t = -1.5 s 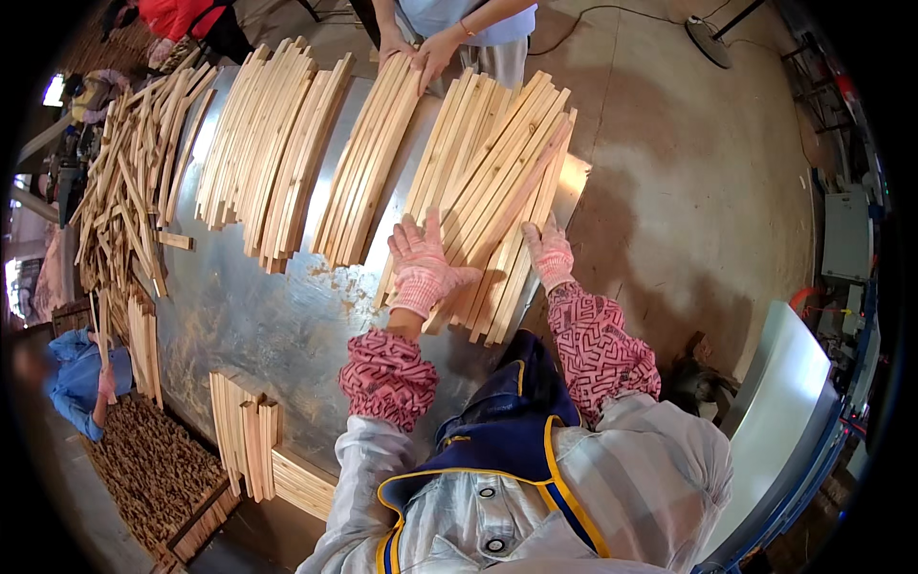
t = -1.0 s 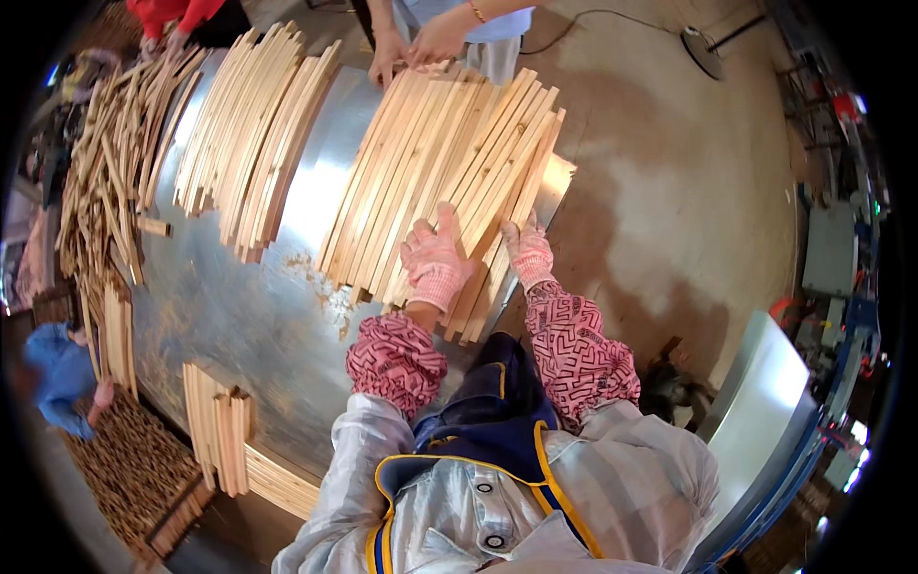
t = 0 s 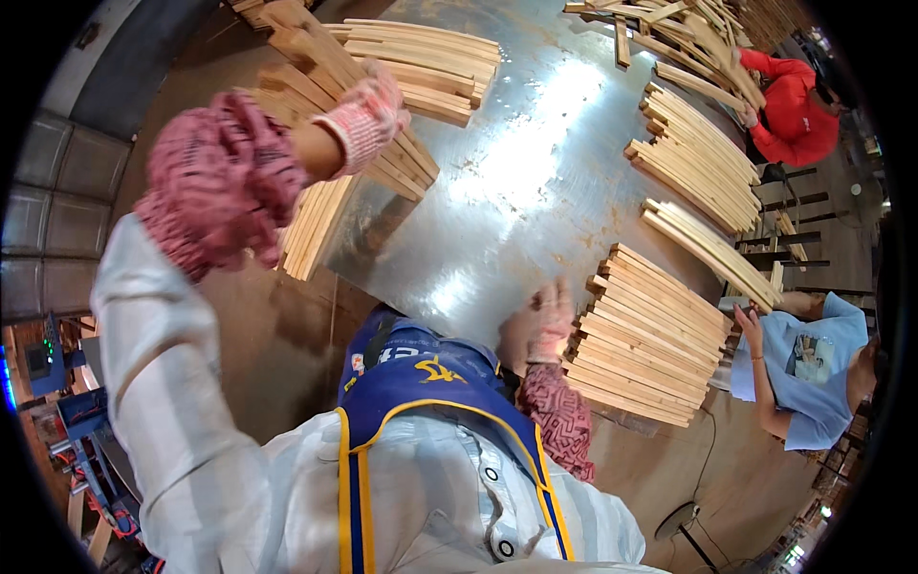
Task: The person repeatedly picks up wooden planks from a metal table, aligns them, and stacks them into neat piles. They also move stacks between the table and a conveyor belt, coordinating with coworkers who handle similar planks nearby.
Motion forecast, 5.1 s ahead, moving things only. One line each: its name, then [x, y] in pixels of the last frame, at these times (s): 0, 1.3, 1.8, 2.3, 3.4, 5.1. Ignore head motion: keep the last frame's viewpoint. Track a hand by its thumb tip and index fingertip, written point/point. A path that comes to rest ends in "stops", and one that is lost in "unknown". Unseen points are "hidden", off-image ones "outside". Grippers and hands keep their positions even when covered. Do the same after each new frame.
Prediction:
bundle of pale wooden planks: [349, 115] [381, 164] [374, 179] [379, 180] [354, 185] [354, 185]
wide batch of wooden planks: hidden hidden outside outside [564, 93] [484, 253]
left hand: [360, 122]/[388, 93] [393, 210]/[366, 176] [360, 230]/[336, 207] [355, 235]/[328, 214] [511, 144]/[489, 122] [427, 361]/[428, 363]
right hand: [552, 292]/[563, 277] [525, 349]/[535, 339] [523, 332]/[532, 322] [511, 313]/[516, 302] [596, 154]/[615, 161] [493, 382]/[511, 369]

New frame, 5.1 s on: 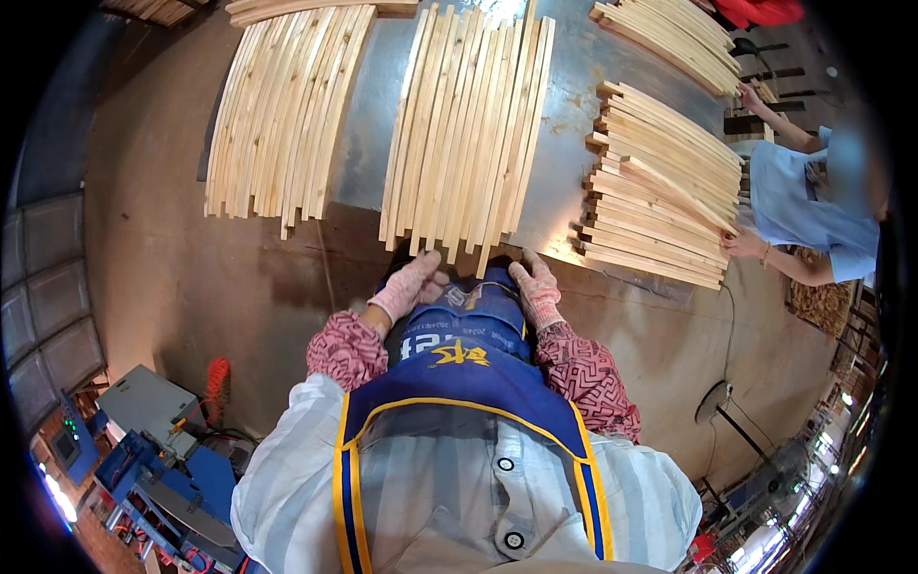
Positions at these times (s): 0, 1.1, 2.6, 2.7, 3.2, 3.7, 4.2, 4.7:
single long wooden plank: hidden [276, 110] [270, 130] stops
small bunch of wooden planks: hidden hidden [419, 125] [421, 127] [582, 152] [544, 172] [544, 165] [551, 165]
few pale wooden planks: hidden hidden hidden hidden hidden hidden [477, 150] [491, 137]
left hand: [437, 260]/[439, 264] [277, 203]/[259, 196] [395, 208]/[386, 181] [395, 210]/[387, 187] [415, 222]/[392, 191] [445, 277]/[444, 275] [441, 245]/[452, 255] [483, 232]/[457, 210]
right hand: [514, 266]/[528, 249] [518, 252]/[528, 241] [380, 170]/[422, 148] [380, 173]/[422, 154] [546, 204]/[569, 182] [516, 219]/[542, 202] [515, 213]/[538, 196] [532, 221]/[548, 206]

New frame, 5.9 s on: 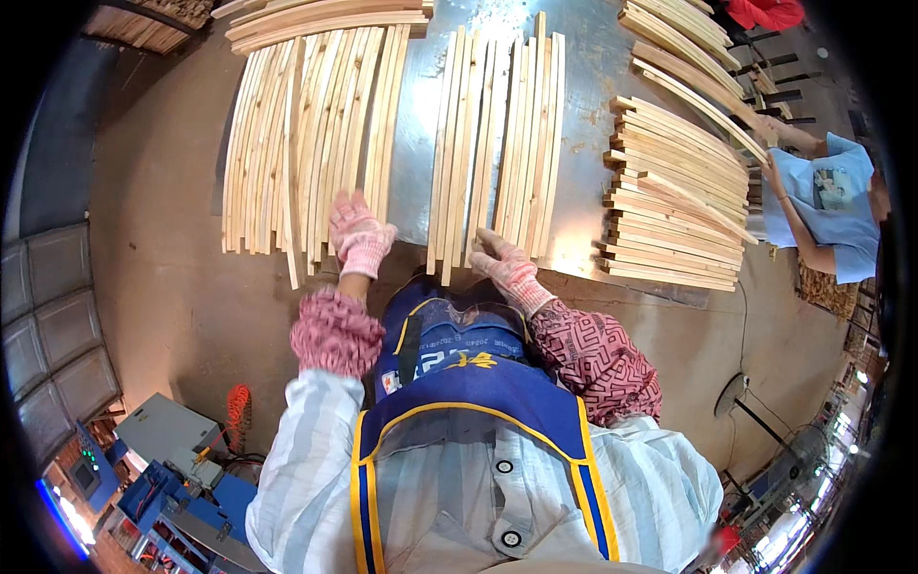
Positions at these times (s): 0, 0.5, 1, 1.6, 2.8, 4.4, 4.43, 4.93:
wide batch of wooden planks: [498, 146] [495, 156] [494, 151] [499, 150] [496, 178] [508, 160] [508, 160] [500, 192]
left hand: [387, 231]/[355, 190] [436, 246]/[410, 217] [454, 254]/[435, 215] [450, 251]/[429, 218] [439, 249]/[408, 210] [492, 232]/[449, 183] [489, 229]/[453, 185] [425, 212]/[472, 213]
right hand: [473, 257]/[479, 232] [499, 269]/[504, 250] [482, 250]/[490, 230] [508, 225]/[546, 189] [486, 247]/[503, 215] [515, 228]/[555, 206] [518, 225]/[552, 205] [546, 228]/[519, 227]

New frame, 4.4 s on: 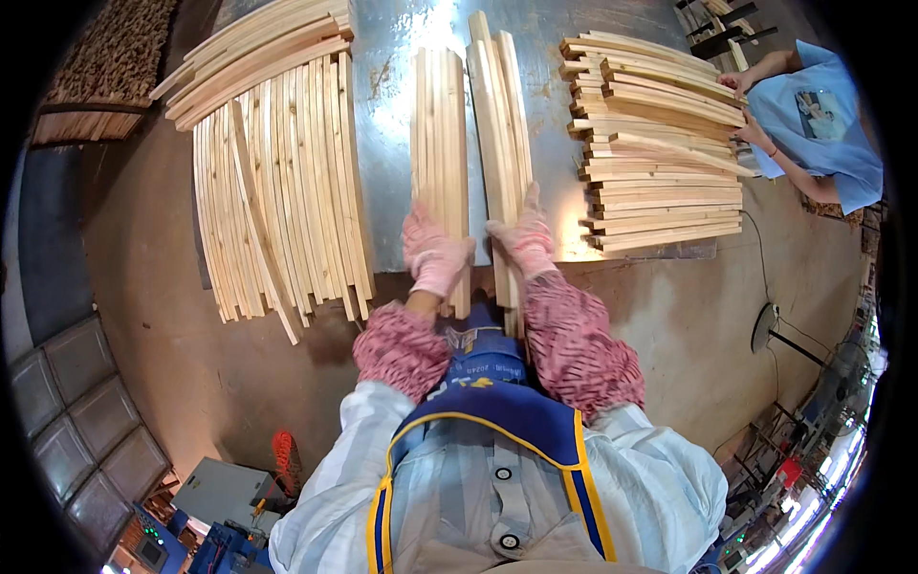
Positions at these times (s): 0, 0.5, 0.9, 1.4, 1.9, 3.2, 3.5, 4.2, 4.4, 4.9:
wide batch of wooden planks: [470, 161] [466, 200] [452, 180] [448, 178] [445, 171] [454, 179] [454, 178] [449, 184] [455, 183] [461, 163]
single thin wooden plank: hidden hidden hidden hidden [468, 161] [268, 229] stops
pair of wooden planks: hidden hidden hidden hidden hidden hidden hidden [405, 179] [421, 177] [352, 195]
left hand: [469, 237]/[421, 202] [394, 244]/[443, 229] [416, 228]/[405, 215] [433, 240]/[409, 217] [472, 258]/[447, 218] [455, 275]/[410, 247] [454, 281]/[414, 243] [446, 270]/[417, 250] [470, 278]/[425, 244] [401, 305]/[364, 272]
right hand: [497, 225]/[528, 194] [524, 224]/[497, 228] [509, 215]/[521, 206] [529, 226]/[523, 222] [518, 216]/[528, 204] [512, 226]/[515, 214] [511, 227]/[514, 217] [463, 234]/[477, 198] [489, 227]/[511, 189] [426, 258]/[452, 202]

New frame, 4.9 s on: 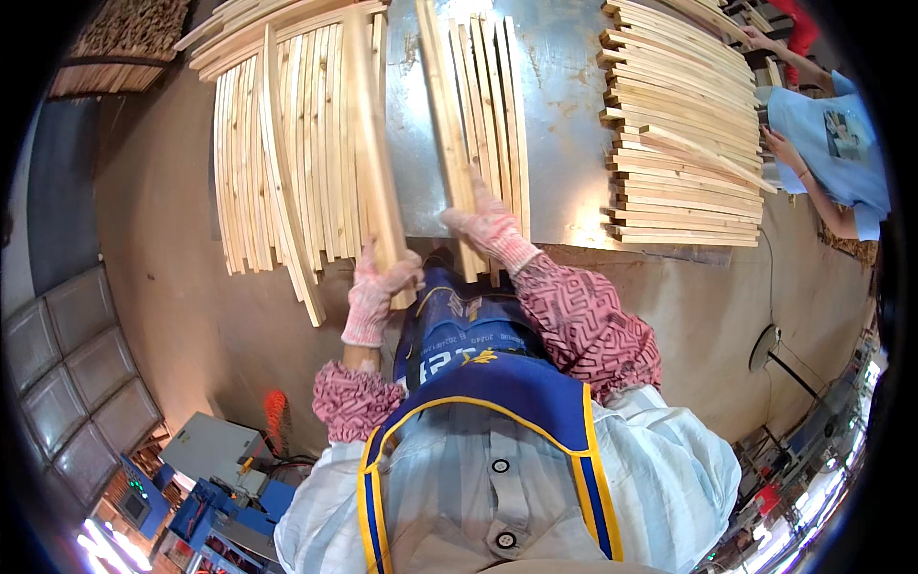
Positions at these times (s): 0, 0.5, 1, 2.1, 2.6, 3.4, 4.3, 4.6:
wide batch of wooden planks: [488, 129] [490, 140] [489, 147] [628, 191] [711, 460] [648, 521] [687, 486] [687, 486]
left hand: [412, 264]/[377, 229] [453, 249]/[425, 208] [491, 257]/[454, 208] [511, 240]/[493, 158] [587, 378]/[654, 330] [561, 510]/[589, 469] [461, 150]/[457, 118] [453, 151]/[443, 122]
right hand: [442, 220]/[474, 168] [499, 178]/[500, 160] [504, 203]/[526, 183] [550, 220]/[595, 188] [614, 374]/[633, 390] [590, 492]/[591, 490] [579, 200]/[601, 186] [543, 121]/[558, 109]

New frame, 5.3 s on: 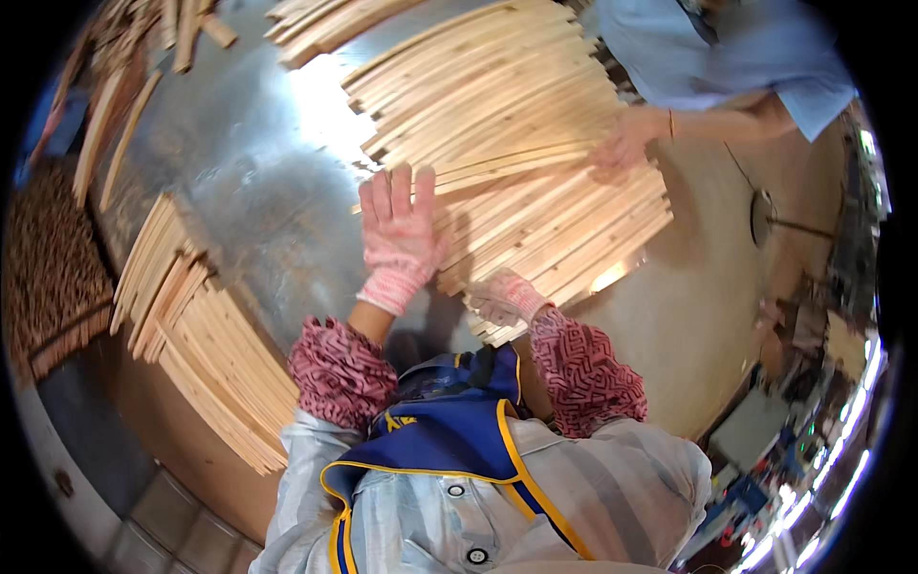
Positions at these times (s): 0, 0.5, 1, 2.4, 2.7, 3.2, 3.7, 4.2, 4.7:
single long wooden plank: [228, 455] [228, 455] [228, 455] [228, 455] [228, 455] [228, 455] [201, 456] [188, 467] hidden
handful of wooden planks: [488, 175] [447, 223] [279, 344] [263, 402] [282, 357] [268, 353] [280, 365] [280, 365] hidden
narrow stack of wooden planks: [588, 273] [559, 253] [553, 282] [286, 341] [272, 310] [296, 278] [275, 246] [270, 309] [301, 396]
left hand: [448, 234]/[425, 172] [436, 260]/[413, 232] [331, 403]/[307, 404] [291, 429]/[274, 419] [334, 396]/[306, 394] [309, 379]/[274, 380] [255, 430]/[239, 431] [232, 423]/[206, 418] [341, 426]/[339, 374]
right hand: [475, 300]/[475, 302] [471, 282]/[485, 299] [443, 289]/[449, 291] [270, 353]/[273, 344] [264, 333]/[271, 321] [303, 320]/[307, 309] [315, 312]/[316, 307] [299, 374]/[309, 326] [410, 445]/[406, 394]

